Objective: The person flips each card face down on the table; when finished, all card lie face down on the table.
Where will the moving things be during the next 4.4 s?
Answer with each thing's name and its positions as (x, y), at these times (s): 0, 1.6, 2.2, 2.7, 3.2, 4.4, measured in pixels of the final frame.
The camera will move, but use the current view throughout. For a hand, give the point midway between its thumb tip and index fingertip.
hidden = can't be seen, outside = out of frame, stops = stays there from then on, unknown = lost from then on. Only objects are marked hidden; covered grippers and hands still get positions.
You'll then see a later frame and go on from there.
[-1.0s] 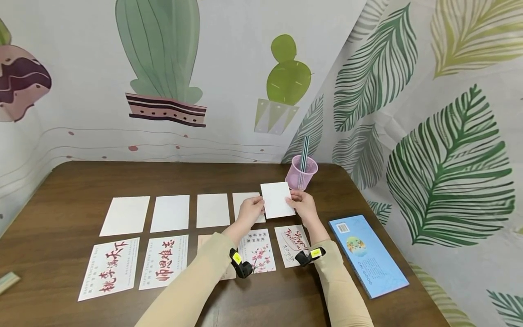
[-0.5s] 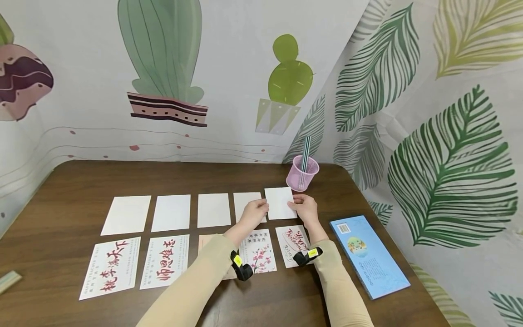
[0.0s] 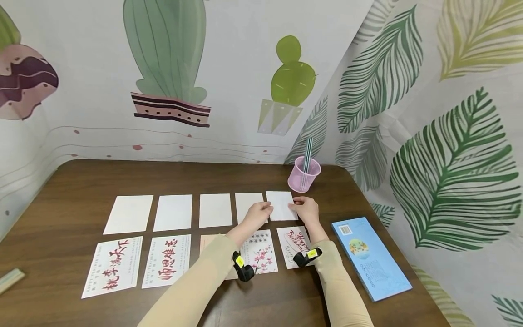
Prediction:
card with five red calligraphy characters: (114, 266) (114, 266) (117, 261) (114, 262) (112, 261) (115, 237)
left hand: (273, 205) (95, 232) (99, 231) (99, 232) (98, 228) (107, 227)
right hand: (293, 202) (145, 248) (136, 248) (131, 248) (128, 250) (131, 239)

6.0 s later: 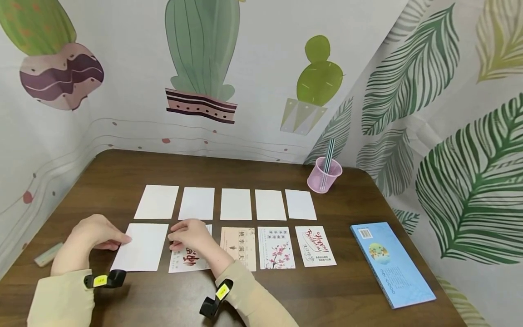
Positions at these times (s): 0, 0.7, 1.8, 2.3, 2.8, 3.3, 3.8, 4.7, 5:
card with four red calligraphy characters: (190, 249) (190, 249) (193, 245) (188, 246) (191, 238) (189, 231) (190, 229) (190, 242) (191, 246)
left hand: (124, 242) (162, 223) (178, 227) unknown
right hand: (169, 236) (192, 224) (211, 226) (197, 236) (200, 230) (195, 220) (193, 221) (209, 228) (209, 232)

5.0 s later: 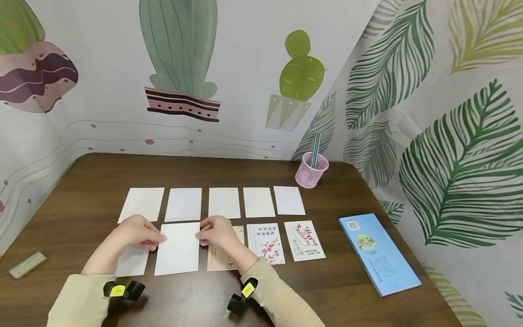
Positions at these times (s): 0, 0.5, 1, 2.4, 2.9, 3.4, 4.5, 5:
peach card with lettering: (226, 248) (226, 248) (226, 248) (226, 248) (226, 248) (226, 239) (221, 214) (222, 214)
left hand: (161, 242) (160, 243) (158, 242) (220, 237) (220, 240) (218, 232) (225, 203) (219, 205)
right hand: (197, 233) (197, 234) (197, 234) (241, 220) (241, 221) (237, 228) (224, 212) (225, 211)

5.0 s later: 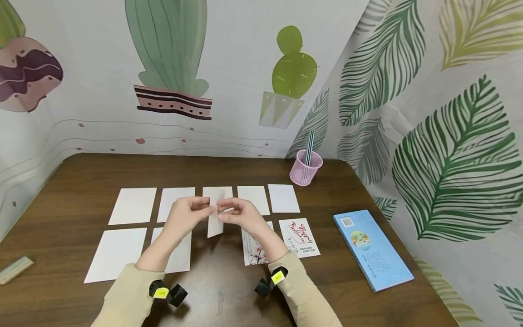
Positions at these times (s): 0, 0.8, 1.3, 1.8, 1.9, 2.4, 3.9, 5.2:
peach card with lettering: (216, 213) (219, 236) (218, 243) stops
card with pink blossoms: (259, 243) (259, 243) (259, 243) (259, 243) (259, 243) (259, 243) (261, 241) (255, 220)
left hand: (213, 204) (206, 231) (203, 239) (202, 242) (202, 242) (223, 226) (252, 234) (255, 215)
right hand: (219, 211) (234, 217) (232, 223) (231, 223) (232, 222) (248, 215) (269, 223) (258, 209)

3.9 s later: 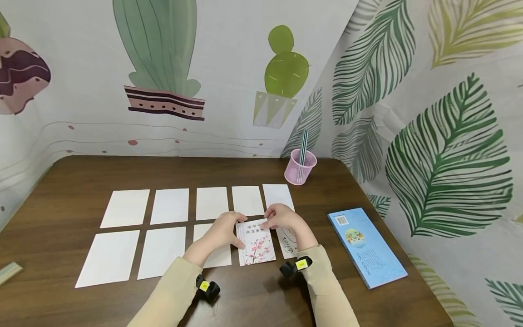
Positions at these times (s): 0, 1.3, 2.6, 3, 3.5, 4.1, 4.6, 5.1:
card with pink blossoms: (256, 242) (249, 220) (247, 217) (248, 223) (251, 234) (252, 239) stops
left hand: (247, 234) (250, 215) (239, 209) (236, 217) (237, 230) (237, 229) (237, 226) (250, 220)
right hand: (264, 223) (252, 210) (253, 204) (264, 204) (264, 215) (264, 219) (265, 218) (280, 209)

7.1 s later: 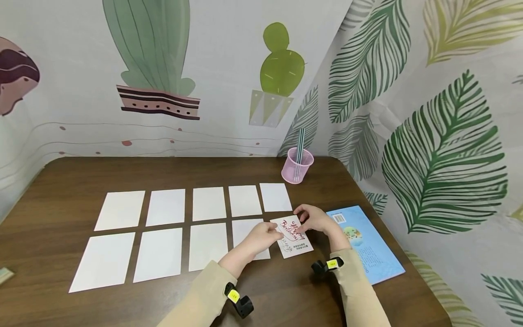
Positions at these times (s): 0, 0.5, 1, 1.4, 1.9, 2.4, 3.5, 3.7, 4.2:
card with red cursive greeting: (292, 236) (291, 236) (292, 234) (292, 234) (291, 232) (287, 216) (262, 204) (263, 207) (269, 200)
left hand: (281, 232) (280, 231) (281, 230) (281, 230) (280, 230) (275, 216) (270, 204) (268, 204) (261, 204)
right hand: (297, 224) (297, 224) (297, 221) (296, 225) (295, 223) (293, 208) (262, 198) (263, 196) (282, 193)

